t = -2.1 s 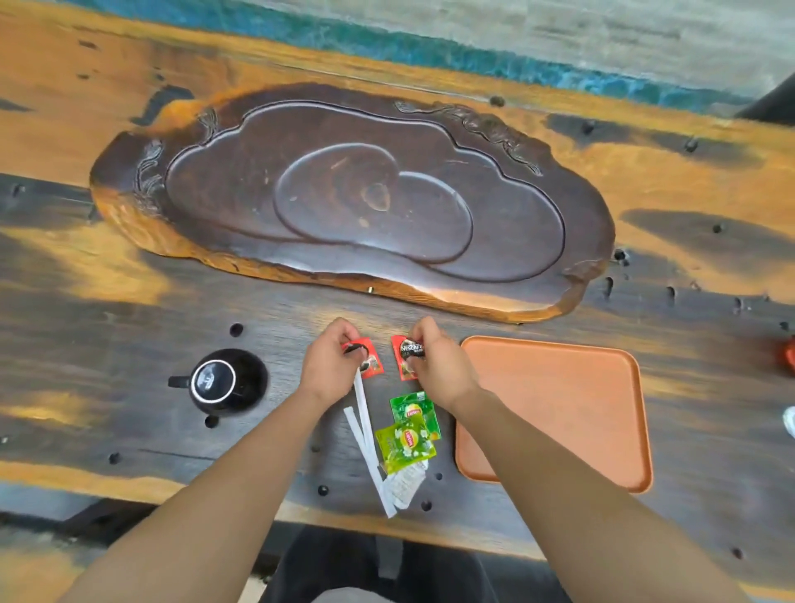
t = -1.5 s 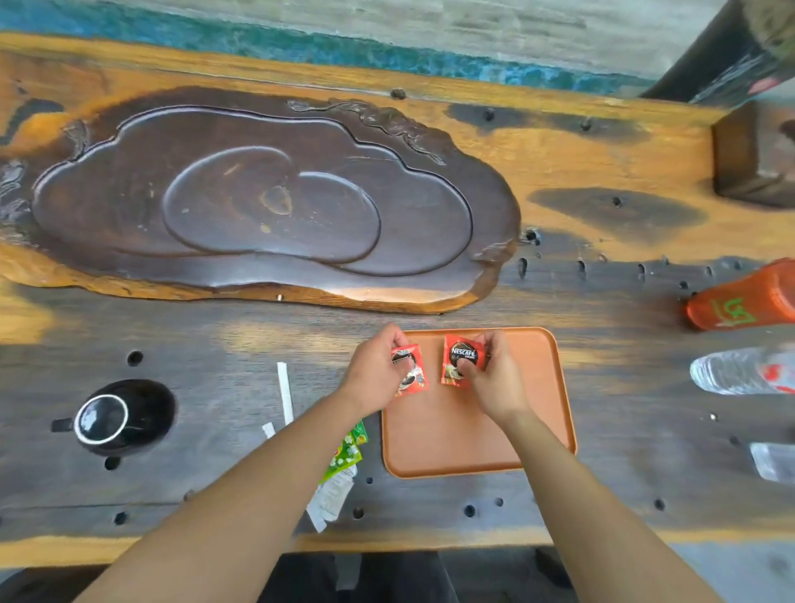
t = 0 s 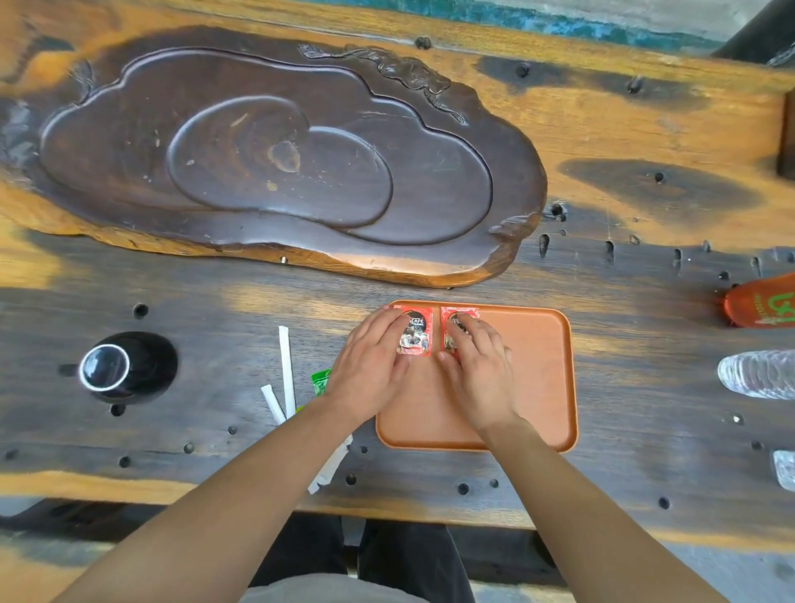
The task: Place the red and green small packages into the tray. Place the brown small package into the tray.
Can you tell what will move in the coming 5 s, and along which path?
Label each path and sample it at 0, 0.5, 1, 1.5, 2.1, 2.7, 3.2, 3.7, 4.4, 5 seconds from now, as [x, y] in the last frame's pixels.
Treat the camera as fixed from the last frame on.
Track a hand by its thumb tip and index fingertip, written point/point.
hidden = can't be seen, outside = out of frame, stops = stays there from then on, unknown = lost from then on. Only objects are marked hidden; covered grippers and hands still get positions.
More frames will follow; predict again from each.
light green Lipton tea packet: hidden [327, 418] [320, 393] [396, 376] [427, 391] [417, 381] stops
dark green Lipton tea packet: [322, 380] [327, 387] [325, 382] [452, 377] [466, 385] [457, 382] stops
brown and white sugar packet: hidden hidden [322, 431] [322, 431] [322, 431] [322, 431] [322, 431] [328, 428] [307, 404] [339, 392]
brown and white sugar packet: [332, 465] [332, 465] [332, 465] [332, 465] [332, 465] [332, 465] [332, 465] [327, 457] [348, 435] [366, 429]
left hand: [407, 355]/[405, 317] [320, 431]/[305, 395] [307, 407]/[305, 377] [394, 393]/[391, 381] [416, 409]/[430, 378] [414, 405]/[426, 370] [316, 417]/[316, 397] [318, 426]/[316, 426] [290, 397]/[296, 390] [333, 387]/[343, 380]
right hand: [442, 355]/[450, 327] [336, 395]/[340, 357] [334, 380]/[338, 368] [459, 365]/[464, 365] [468, 402]/[472, 372] [458, 400]/[462, 370] [368, 447]/[382, 437] [325, 467]/[346, 452] [342, 444]/[358, 443] [369, 444]/[368, 437]

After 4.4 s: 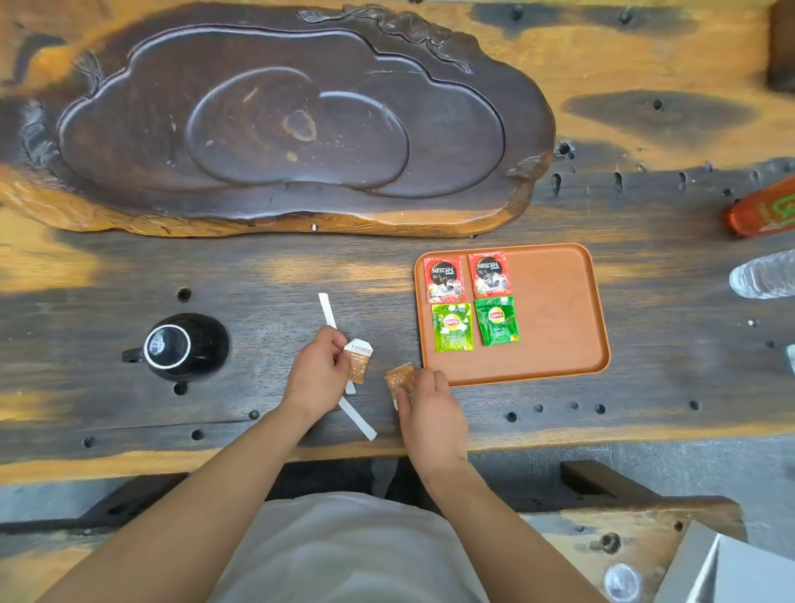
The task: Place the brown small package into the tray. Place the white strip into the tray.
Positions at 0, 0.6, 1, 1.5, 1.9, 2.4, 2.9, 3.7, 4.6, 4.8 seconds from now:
brown and white sugar packet: [356, 361] [385, 345] [460, 364] [453, 369] [460, 372] [467, 376] stops
brown and white sugar packet: [401, 382] [420, 372] [505, 357] [506, 361] stops
white paper-wrapped strip: [333, 329] [333, 329] [333, 329] [333, 329] [333, 329] [340, 332] [345, 328] [557, 305] [572, 306] [572, 306]
white paper-wrapped strip: [348, 409] [348, 409] [348, 409] [348, 409] [348, 409] [326, 396] [308, 375] [506, 325] [543, 316] [541, 316]
left hand: [342, 354]/[347, 347] [383, 338]/[393, 328] [468, 362]/[471, 354] [463, 361]/[463, 358] [370, 362]/[362, 361] [324, 383]/[318, 391] [300, 362]/[299, 362] [494, 316]/[492, 304] [548, 334]/[543, 284] [546, 336]/[540, 282]
right hand: [399, 389]/[413, 387] [426, 383]/[425, 377] [508, 357]/[502, 344] [505, 365]/[523, 342] [446, 354]/[455, 353] [351, 351]/[353, 339] [347, 348]/[362, 336] [569, 324]/[564, 334] [577, 325]/[572, 277] [576, 326]/[573, 278]

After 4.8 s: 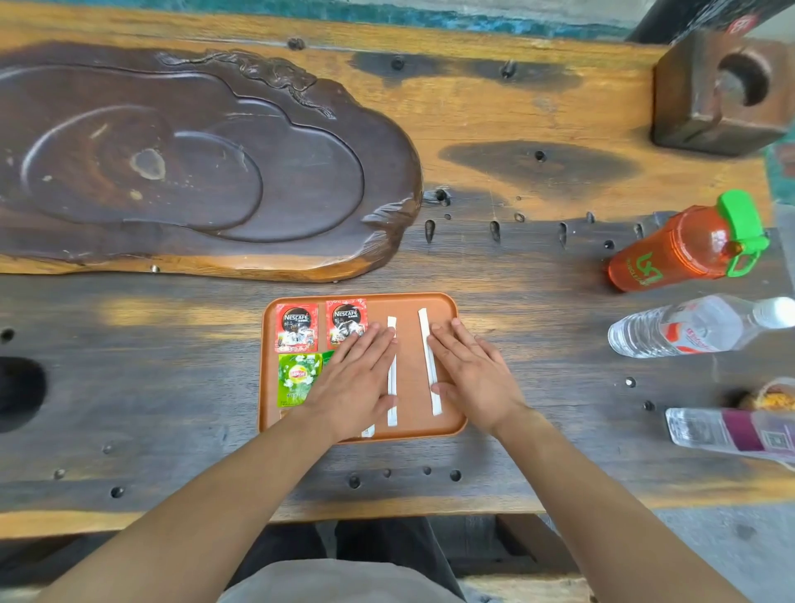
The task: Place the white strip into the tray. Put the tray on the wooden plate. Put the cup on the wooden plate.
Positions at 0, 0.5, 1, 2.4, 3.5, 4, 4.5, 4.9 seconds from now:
white paper-wrapped strip: [430, 361] [314, 181] stops
white paper-wrapped strip: [393, 370] [275, 181] stops
orange rectangular tray: [363, 367] [363, 367] [363, 367] [244, 183] [245, 174] stops
black cup with white interior: [12, 393] [12, 393] [12, 393] [12, 393] [12, 393] [8, 394] [44, 383] [103, 355]
left hand: [397, 393]/[395, 333] [397, 391]/[388, 329] [263, 401]/[247, 378] [134, 210]/[143, 193] [59, 302]/[42, 277] [6, 427]/outside [28, 418]/outside [62, 323]/[77, 344]
right hand: [433, 382]/[432, 330] [430, 389]/[439, 331] [448, 394]/[464, 366] [351, 216]/[349, 209] [213, 328]/[246, 299] [152, 386]/[208, 321] stops

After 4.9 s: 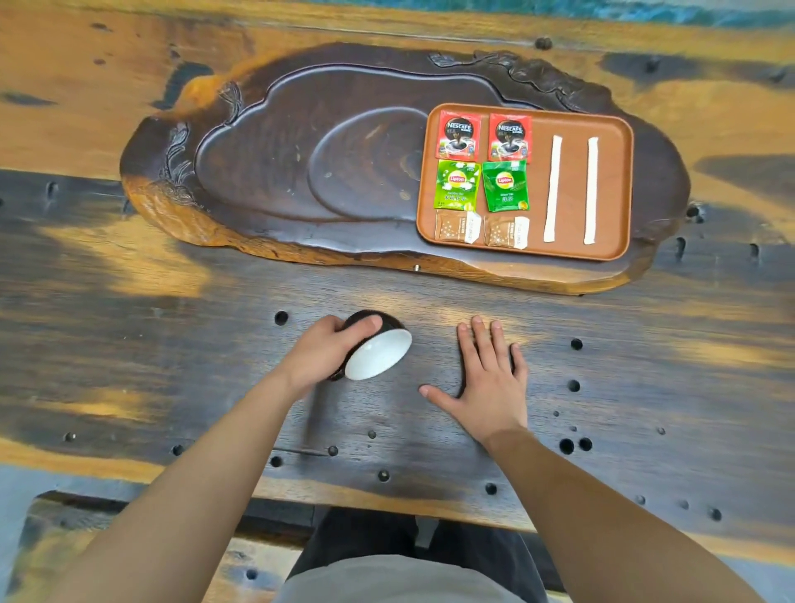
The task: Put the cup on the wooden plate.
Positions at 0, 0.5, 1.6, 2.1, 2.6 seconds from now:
black cup with white interior: [371, 346] [357, 305] [373, 167] [386, 149] [386, 148]
left hand: [379, 317]/[362, 335] [335, 293]/[333, 303] [345, 175]/[348, 152] [359, 153]/[368, 130] [328, 172]/[313, 174]

